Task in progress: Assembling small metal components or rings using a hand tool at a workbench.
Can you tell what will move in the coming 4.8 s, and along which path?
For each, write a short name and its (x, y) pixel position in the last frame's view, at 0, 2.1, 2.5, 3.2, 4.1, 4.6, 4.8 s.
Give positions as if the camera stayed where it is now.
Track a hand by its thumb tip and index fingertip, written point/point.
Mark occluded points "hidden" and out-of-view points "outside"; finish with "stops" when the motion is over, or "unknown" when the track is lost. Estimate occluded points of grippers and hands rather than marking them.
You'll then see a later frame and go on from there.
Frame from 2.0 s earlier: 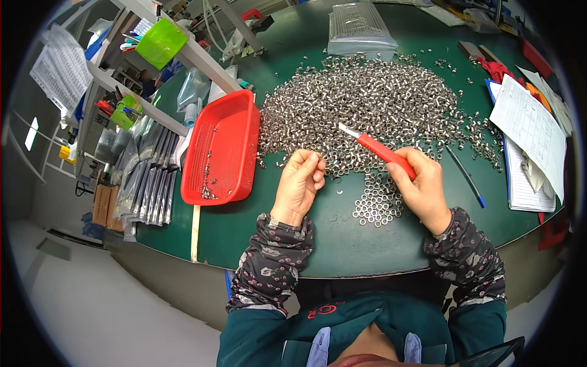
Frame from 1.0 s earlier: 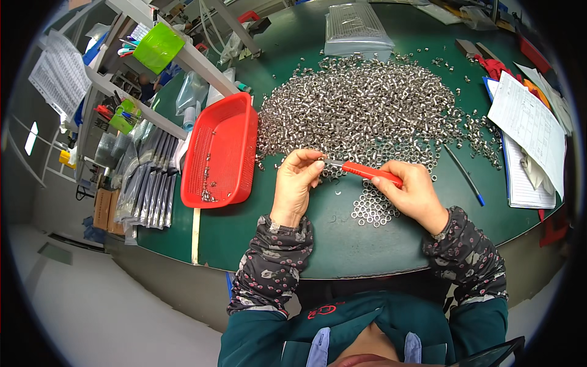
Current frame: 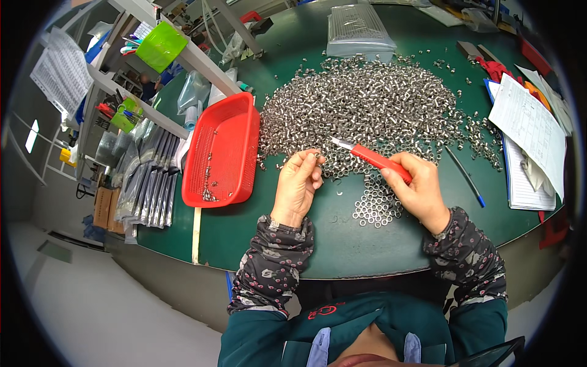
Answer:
red utility knife: (372, 158) (368, 164) (367, 168) (365, 174) (371, 157) (370, 162) (374, 150)

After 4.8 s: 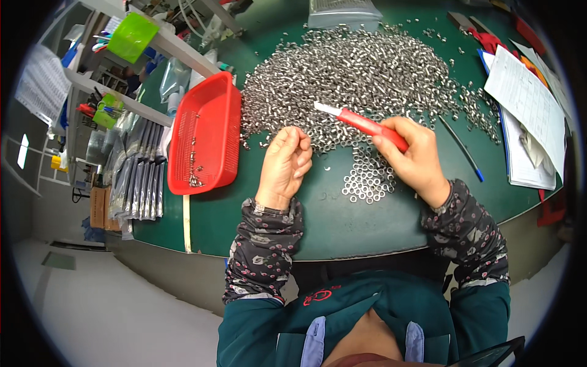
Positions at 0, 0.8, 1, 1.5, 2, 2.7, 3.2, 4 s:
red utility knife: (361, 123) (362, 126) (361, 125) (358, 137) (354, 144) stops
left hand: (291, 130)/(303, 134) (350, 164)/(351, 154) (351, 164)/(349, 155) (301, 138)/(303, 135) (296, 134)/(302, 128) (299, 135)/(306, 132) unknown
right hand: (375, 141)/(382, 133) (375, 141)/(380, 131) (375, 142)/(380, 132) (373, 150)/(379, 141) (368, 157)/(373, 150) (365, 158)/(370, 152) (367, 155)/(373, 148) (368, 157)/(376, 147)

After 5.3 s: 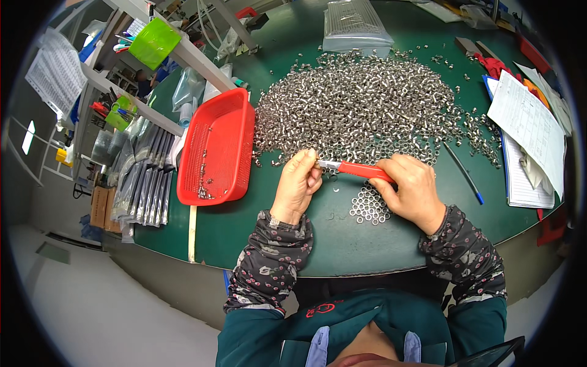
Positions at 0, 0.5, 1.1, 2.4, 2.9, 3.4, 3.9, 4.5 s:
red utility knife: (358, 170) (359, 173) (358, 174) (363, 165) (362, 168) (362, 168) (362, 165) (360, 192)
small metal ring: (316, 160) (318, 161) (319, 170) (322, 162) (319, 157) (320, 160) (319, 157) (299, 148)
left hand: (309, 151)/(316, 160) (308, 150)/(315, 164) (318, 159)/(313, 176) (318, 156)/(319, 170) (308, 154)/(315, 152) (311, 157)/(319, 155) (311, 155)/(320, 154) (292, 145)/(306, 150)
right hand: (375, 182)/(382, 170) (372, 183)/(379, 178) (376, 184)/(383, 174) (386, 175)/(388, 160) (375, 179)/(381, 174) (375, 178)/(382, 175) (378, 176)/(386, 165) (374, 197)/(379, 185)

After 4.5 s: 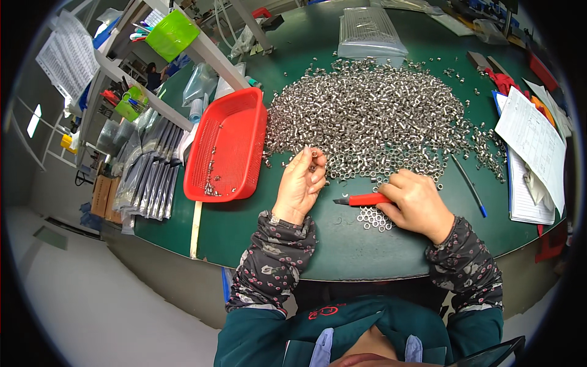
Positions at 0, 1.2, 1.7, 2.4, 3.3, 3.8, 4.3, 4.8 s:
red utility knife: (369, 199) (370, 180) (372, 177) (371, 178) (377, 169) (376, 169) (375, 173) (377, 166)
small metal ring: (311, 151) (325, 158) (327, 159) (330, 163) (326, 164) (327, 169) (319, 164) hidden
left hand: (304, 148)/(317, 154) (315, 154)/(326, 155) (317, 154)/(328, 155) (323, 156)/(331, 167) (321, 156)/(325, 174) (324, 154)/(326, 179) (314, 151)/(318, 174) (326, 170)/(323, 173)
right hand: (382, 204)/(387, 193) (385, 192)/(393, 181) (387, 189)/(394, 179) (387, 189)/(393, 180) (392, 182)/(398, 173) (390, 183)/(396, 175) (395, 181)/(397, 170) (397, 179)/(401, 165)

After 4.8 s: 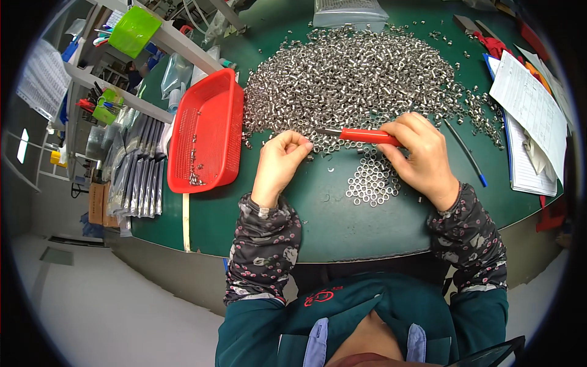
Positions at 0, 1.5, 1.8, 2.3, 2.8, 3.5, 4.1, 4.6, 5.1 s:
red utility knife: (361, 135) (355, 147) (355, 146) (354, 145) (354, 146) (352, 148) (352, 153) stops
small metal ring: hidden (310, 137) (310, 138) (310, 138) (309, 139) (309, 144) (311, 154) (316, 161) (317, 160)
left hand: (309, 144)/(306, 147) (299, 133)/(308, 131) (299, 132)/(309, 132) (300, 132)/(309, 135) (300, 130)/(308, 138) (301, 130)/(307, 142) (310, 141)/(305, 153) (318, 152)/(307, 162) (319, 152)/(313, 163)
right hand: (385, 147)/(388, 132) (371, 158)/(371, 145) (372, 156)/(371, 144) (374, 156)/(375, 142) (373, 156)/(375, 141) (374, 159)/(375, 143) (374, 161)/(376, 145) (379, 160)/(379, 146) (387, 154)/(378, 142)

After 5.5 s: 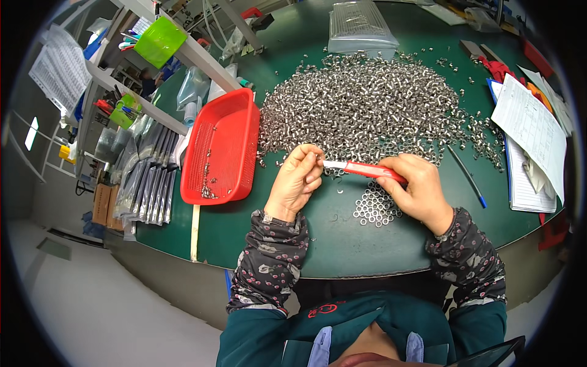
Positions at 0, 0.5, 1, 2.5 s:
red utility knife: (365, 170) (364, 170) (364, 170) (336, 241)
left hand: (309, 154)/(317, 152) (313, 156)/(319, 154) (316, 157)/(322, 155) (290, 142)/(299, 148)
right hand: (382, 181)/(385, 168) (379, 178)/(379, 169) (379, 178)/(381, 169) (360, 251)/(354, 239)

